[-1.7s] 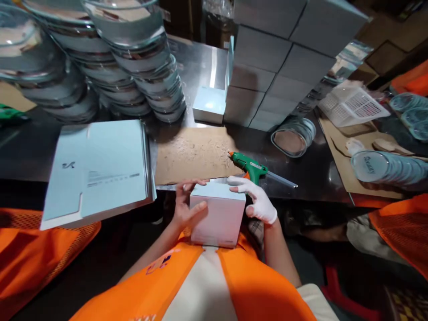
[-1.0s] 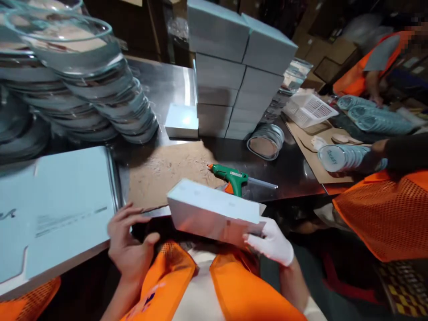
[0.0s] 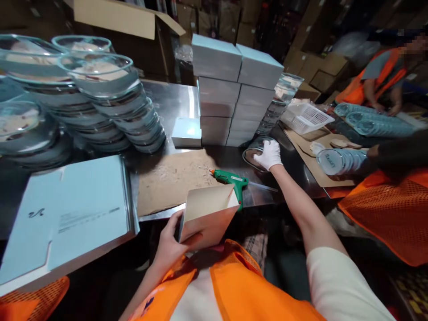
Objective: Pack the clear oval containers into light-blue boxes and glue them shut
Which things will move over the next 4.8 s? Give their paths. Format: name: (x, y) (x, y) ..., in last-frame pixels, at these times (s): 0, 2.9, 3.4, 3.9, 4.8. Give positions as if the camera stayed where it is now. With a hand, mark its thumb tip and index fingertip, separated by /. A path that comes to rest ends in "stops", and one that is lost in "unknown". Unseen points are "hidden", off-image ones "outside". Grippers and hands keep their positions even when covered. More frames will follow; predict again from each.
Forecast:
green glue gun: (232, 180) (228, 215) (229, 198) (227, 192) (223, 179)
light-blue box: (209, 218) (198, 217) (198, 218) (193, 222) (195, 225)
left hand: (199, 231)/(188, 212) (195, 211)/(191, 205) (190, 216)/(186, 210) (178, 218)/(176, 211) (183, 219)/(188, 219)
right hand: (254, 155)/(264, 142) (219, 223)/(225, 221) (223, 214)/(231, 217) unknown

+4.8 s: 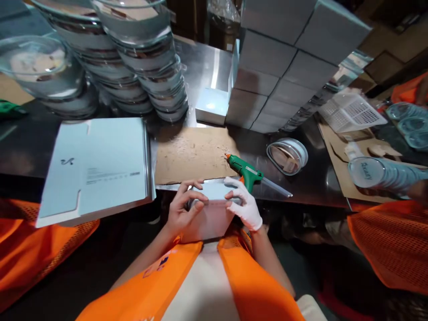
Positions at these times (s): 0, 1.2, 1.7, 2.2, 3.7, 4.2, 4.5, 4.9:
green glue gun: (245, 171) (245, 171) (245, 171) (245, 171) (245, 171) (245, 171) (248, 175) (279, 171)
light-blue box: (211, 210) hidden (210, 92) stops
light-blue box: (96, 167) (96, 167) (148, 188) (200, 209) hidden (205, 207) (208, 202) (213, 202)
right hand: (224, 202)/(225, 197) (291, 214)/(284, 213) (250, 192)/(244, 188) (246, 195)/(243, 187) unknown

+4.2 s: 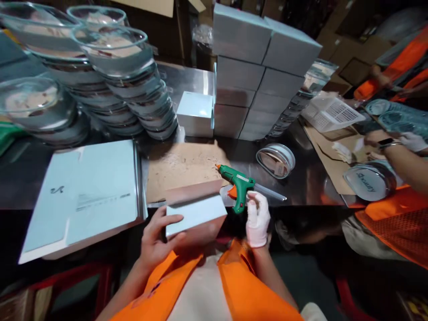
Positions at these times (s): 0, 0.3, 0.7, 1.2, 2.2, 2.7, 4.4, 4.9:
green glue gun: (237, 182) (237, 182) (262, 174) (250, 173) (235, 173) stops
light-blue box: (195, 218) (199, 212) (205, 210) (208, 214) (203, 217) (205, 226) hidden hidden
clear oval container: (276, 161) (276, 161) (276, 161) (276, 161) (276, 161) (276, 161) (227, 190) (220, 207)
left hand: (184, 226)/(180, 217) (188, 213)/(184, 206) (195, 203)/(192, 197) (208, 205)/(206, 198) (188, 209)/(187, 201) (185, 209)/(187, 205) unknown
right hand: (246, 196)/(246, 191) (235, 191)/(242, 193) (248, 193)/(248, 200) unknown

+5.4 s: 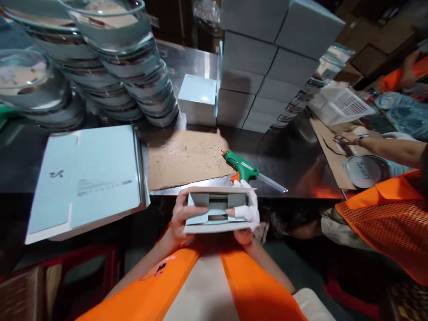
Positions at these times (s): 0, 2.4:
light-blue box: (217, 214) (205, 206)
left hand: (197, 221)/(202, 209) (192, 202)/(189, 195)
right hand: (234, 203)/(240, 183) (248, 167)/(245, 179)

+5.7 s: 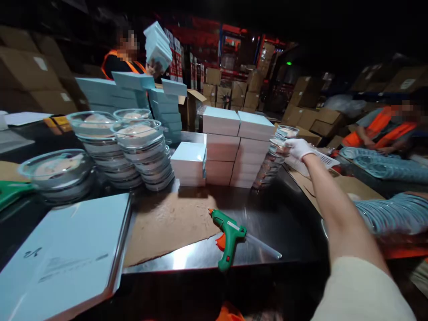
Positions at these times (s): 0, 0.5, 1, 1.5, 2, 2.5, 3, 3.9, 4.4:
green glue gun: (228, 230) (228, 230) (228, 230) (228, 230) (228, 230) (228, 230) (228, 230) (247, 226) (201, 276)
light-blue box: (64, 254) (97, 259) (134, 265) (148, 308) outside (180, 292) (189, 293) (183, 283) (188, 277)

